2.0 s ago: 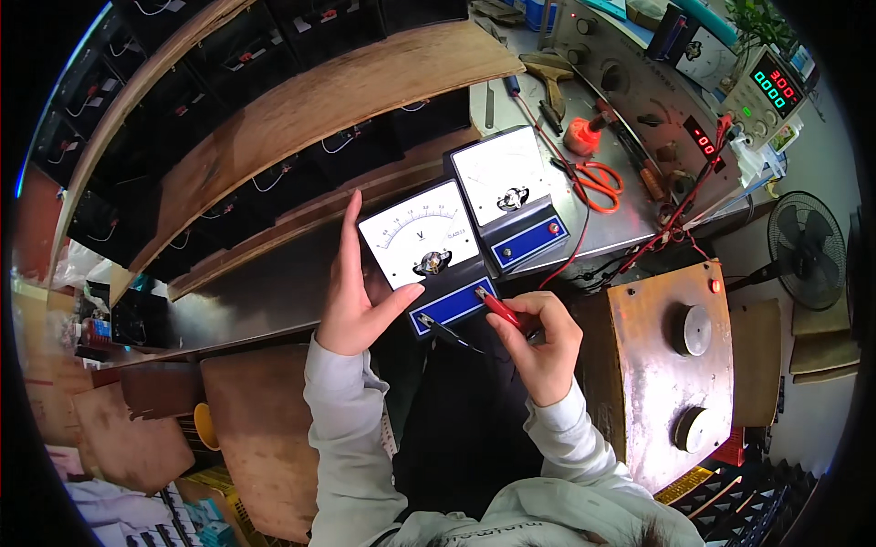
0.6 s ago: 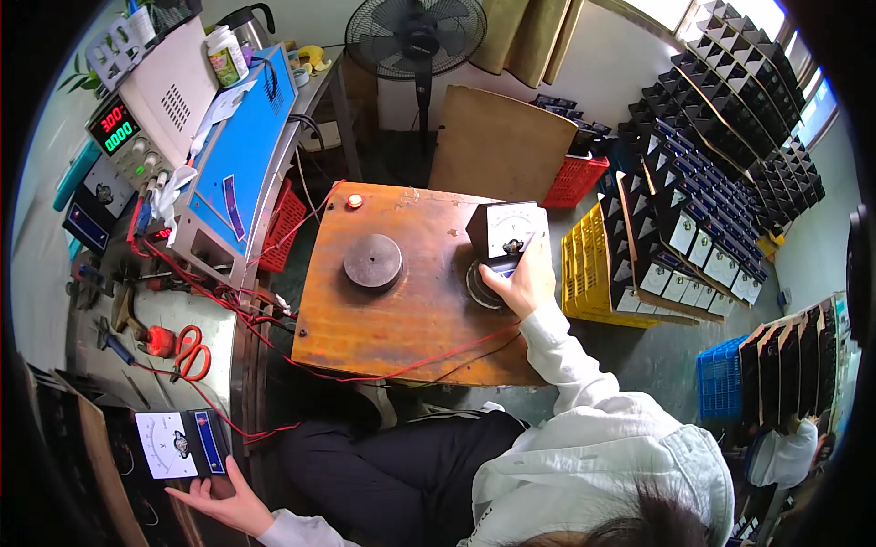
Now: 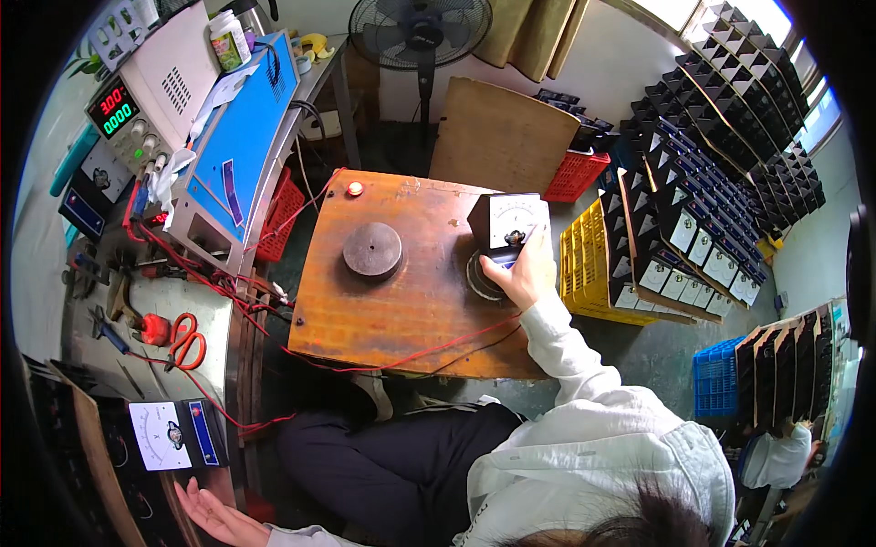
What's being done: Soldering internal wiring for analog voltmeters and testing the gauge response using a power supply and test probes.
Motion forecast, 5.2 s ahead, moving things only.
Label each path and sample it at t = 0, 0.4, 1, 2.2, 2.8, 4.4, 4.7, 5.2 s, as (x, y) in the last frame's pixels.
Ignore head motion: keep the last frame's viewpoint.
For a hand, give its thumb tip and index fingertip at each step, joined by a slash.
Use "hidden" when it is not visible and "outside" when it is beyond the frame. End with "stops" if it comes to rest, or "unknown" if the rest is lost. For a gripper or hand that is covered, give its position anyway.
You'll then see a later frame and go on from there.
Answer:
analog voltmeter with blue panel: (509, 230) (510, 223) (347, 367) (229, 520) (231, 508) outside stops
analog voltmeter with blue panel: (174, 435) (174, 435) (174, 435) (174, 435) (174, 435) (182, 446) (212, 519) (215, 513)
red alligator clip test lead: (282, 418) (282, 418) hidden (295, 465) (301, 404) (374, 441) (339, 458) (307, 466)
black alligator clip test lead: hidden hidden hidden (285, 526) (282, 511) (347, 474) (304, 490) (277, 511)
left hand: (202, 489)/(176, 483) (206, 490)/(182, 485) (316, 533)/(272, 546) (256, 520)/(195, 541) (254, 511)/(202, 535) (214, 440)/(156, 463) (243, 514)/(187, 517) (249, 511)/(189, 513)
right hand: (483, 260)/(540, 222) (485, 256)/(534, 216) (365, 438)/(341, 349) (288, 497)/(269, 483) (289, 460)/(285, 450) (358, 478)/(347, 468) (321, 493)/(312, 484) (294, 507)/(280, 490)

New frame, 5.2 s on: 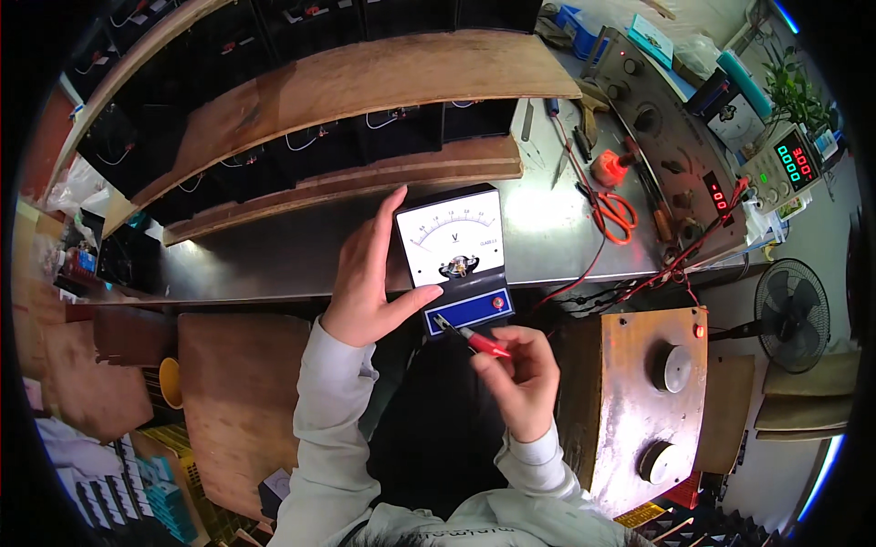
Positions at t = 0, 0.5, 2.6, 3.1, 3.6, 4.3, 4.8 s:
analog voltmeter with blue panel: (457, 260) (452, 257) (676, 447) (675, 444) (675, 451) (505, 300) (458, 247)
red alligator clip test lead: (487, 346) (520, 327) (534, 312) (534, 312) (534, 312) (517, 312) (505, 312)
right hand: (474, 357)/(493, 340) (512, 331)/(532, 324) (652, 438)/(681, 471) (652, 435)/(681, 471) (652, 441)/(681, 475) (476, 349)/(560, 274) (507, 327)/(524, 310)

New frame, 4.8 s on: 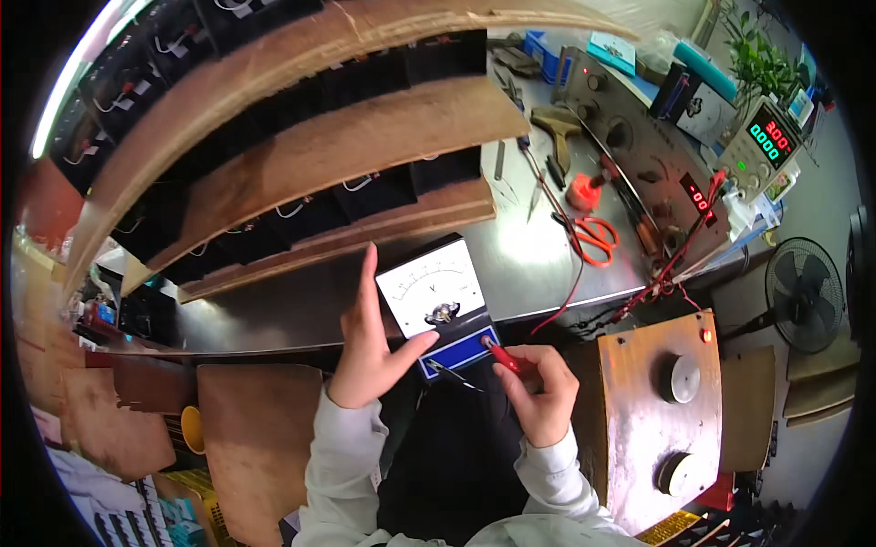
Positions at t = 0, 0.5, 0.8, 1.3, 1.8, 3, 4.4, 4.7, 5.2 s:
analog voltmeter with blue panel: (438, 305) (450, 323) (453, 315) (464, 319) (236, 442) hidden hidden hidden (289, 515)
analog voltmeter with blue panel: hidden hidden hidden hidden hidden hidden (268, 46) (330, 395) (443, 315)
red alligator clip test lead: (502, 356) (503, 376) (510, 376) (554, 385) (542, 394) (509, 405) (533, 422) (549, 418) (489, 411)
black alligator clip test lead: (448, 373) (453, 391) (457, 383) (481, 387) hidden (492, 400) (512, 420) (526, 415) (462, 393)
left hand: (433, 335)/(372, 251) (431, 347)/(385, 262) (449, 347)/(396, 250) (449, 348)/(388, 280) (246, 481)/(205, 447) (132, 182)/(85, 105) (226, 89)/(217, 8) (353, 439)/(196, 377) (432, 346)/(396, 259)
right hand: (498, 371)/(512, 354) (493, 387)/(511, 378) (501, 382)/(519, 376) (538, 396)/(544, 394) (505, 410)/(520, 408) (494, 409)/(506, 402) (515, 429)/(524, 418) (527, 423)/(532, 415) (460, 407)/(479, 402)

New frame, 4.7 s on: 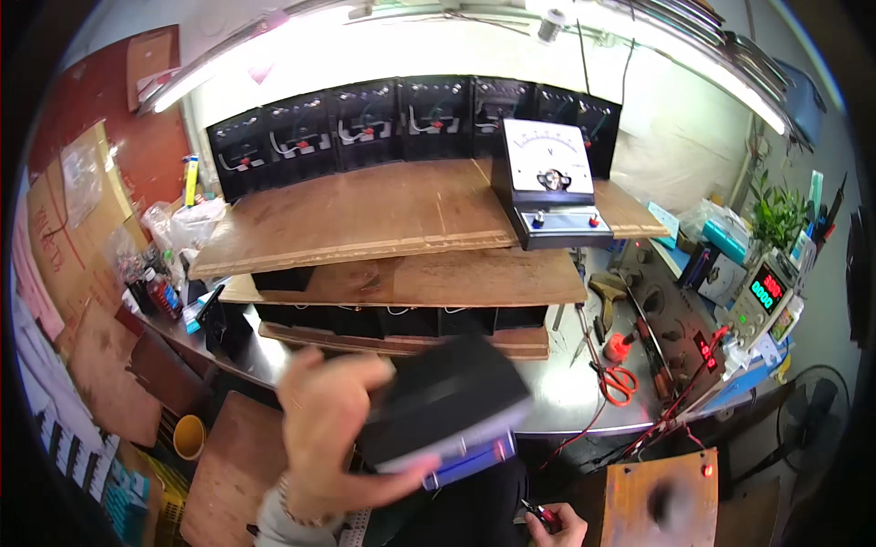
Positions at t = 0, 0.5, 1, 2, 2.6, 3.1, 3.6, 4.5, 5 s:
analog voltmeter with blue panel: (445, 410) (489, 406) (488, 407) (492, 405) (491, 409) (490, 405) (497, 417) outside outside
red alligator clip test lead: (549, 517) (503, 499) (493, 486) (507, 494) (504, 488) (519, 464) (525, 459) (535, 450) (535, 450)
black alligator clip test lead: (531, 507) (487, 471) (478, 460) (478, 468) (473, 465) (474, 462) hidden hidden hidden
left hand: (428, 458)/(375, 367) (474, 428)/(463, 357) (468, 422)/(460, 347) (478, 422)/(459, 351) (477, 430)/(459, 356) (476, 425)/(460, 349) (483, 440)/(471, 369) (525, 530)/(525, 527) (515, 527)/(516, 526)
right hand: (530, 514)/(536, 508) (483, 483)/(500, 480) (479, 472)/(494, 471) (472, 480)/(489, 472) (481, 485)/(505, 474) (515, 461)/(528, 458) (471, 469)/(541, 421) outside outside

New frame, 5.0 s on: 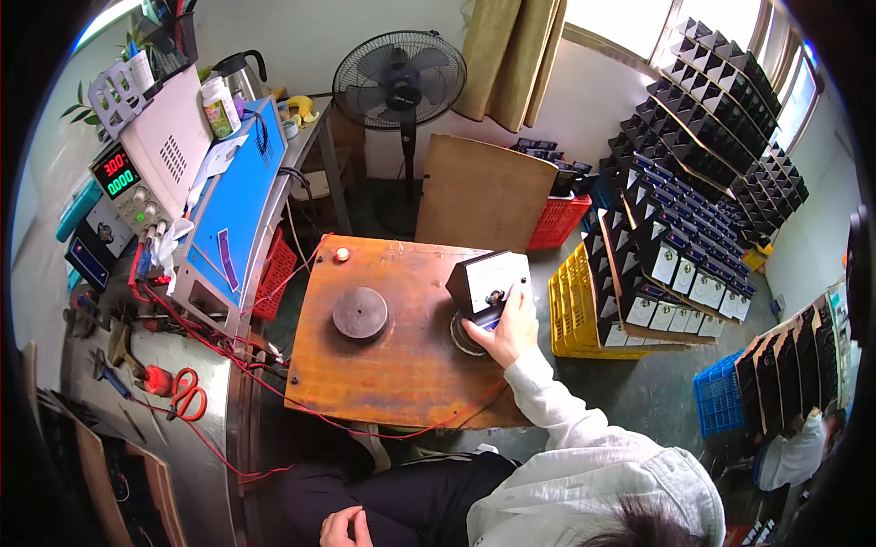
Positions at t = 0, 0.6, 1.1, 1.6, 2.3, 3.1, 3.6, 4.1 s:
analog voltmeter with blue panel: (486, 289) (479, 283) (380, 250) (251, 524) (225, 543) (231, 545) outside outside
red alligator clip test lead: (278, 470) (278, 470) hidden hidden (300, 497) (317, 445) (366, 484) (343, 440)
black alligator clip test lead: hidden hidden hidden hidden outside outside (352, 537) hidden
left hand: (357, 513)/(357, 508) (360, 528)/(346, 516) outside (298, 546)/outside outside outside unknown
right hand: (467, 324)/(519, 281) (464, 319)/(515, 272) (373, 293)/(403, 237) (297, 543)/(222, 488) (287, 528)/(273, 512) (298, 497)/(295, 485) (361, 538)/(356, 532) (336, 493)/(331, 487)

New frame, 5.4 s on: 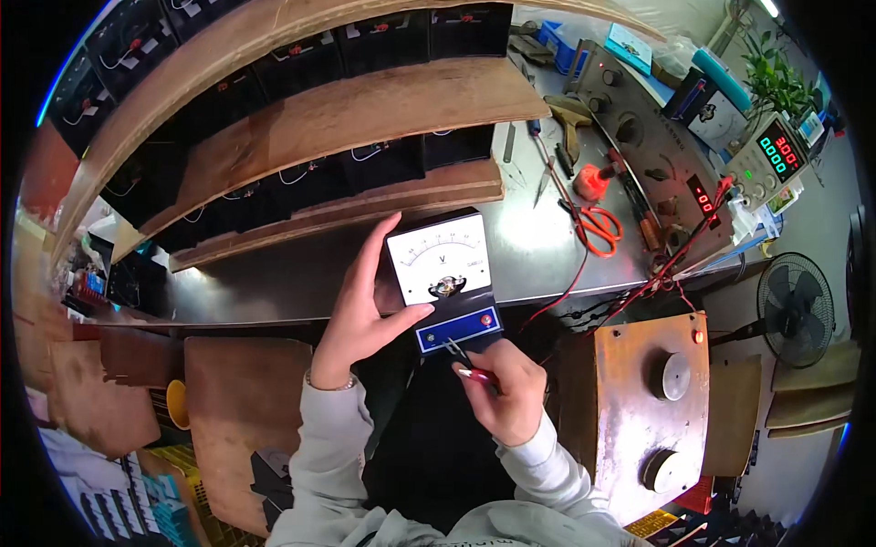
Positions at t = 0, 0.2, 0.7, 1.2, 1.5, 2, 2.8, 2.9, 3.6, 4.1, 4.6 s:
analog voltmeter with blue panel: (443, 279) (445, 280) (438, 279) (438, 284) (439, 275) (471, 299) (674, 460) (675, 458) (690, 353) (687, 344) (441, 297)
red alligator clip test lead: (478, 375) (463, 371) (507, 345) (498, 347) (495, 341) (497, 332) (500, 318) (500, 318) (500, 318) hidden hidden
black alligator clip test lead: (460, 356) (438, 353) (439, 357) (443, 361) (443, 351) hidden hidden hidden hidden hidden hidden
left hand: (425, 307)/(394, 220) (419, 306)/(389, 213) (423, 309)/(386, 209) (426, 311)/(388, 214) (421, 304)/(386, 207) (464, 345)/(440, 253) (509, 418)/(502, 420) (509, 417)/(502, 416) (454, 408)/(457, 401) (429, 418)/(436, 390) (455, 341)/(376, 273)
right hand: (467, 373)/(475, 362) (448, 371)/(458, 358) (497, 352)/(517, 347) (494, 351)/(511, 347) (486, 349)/(506, 336) (446, 368)/(538, 308) (655, 458)/(685, 485) (655, 458)/(686, 484) (667, 362)/(702, 379) (669, 352)/(706, 367) (447, 360)/(503, 277)

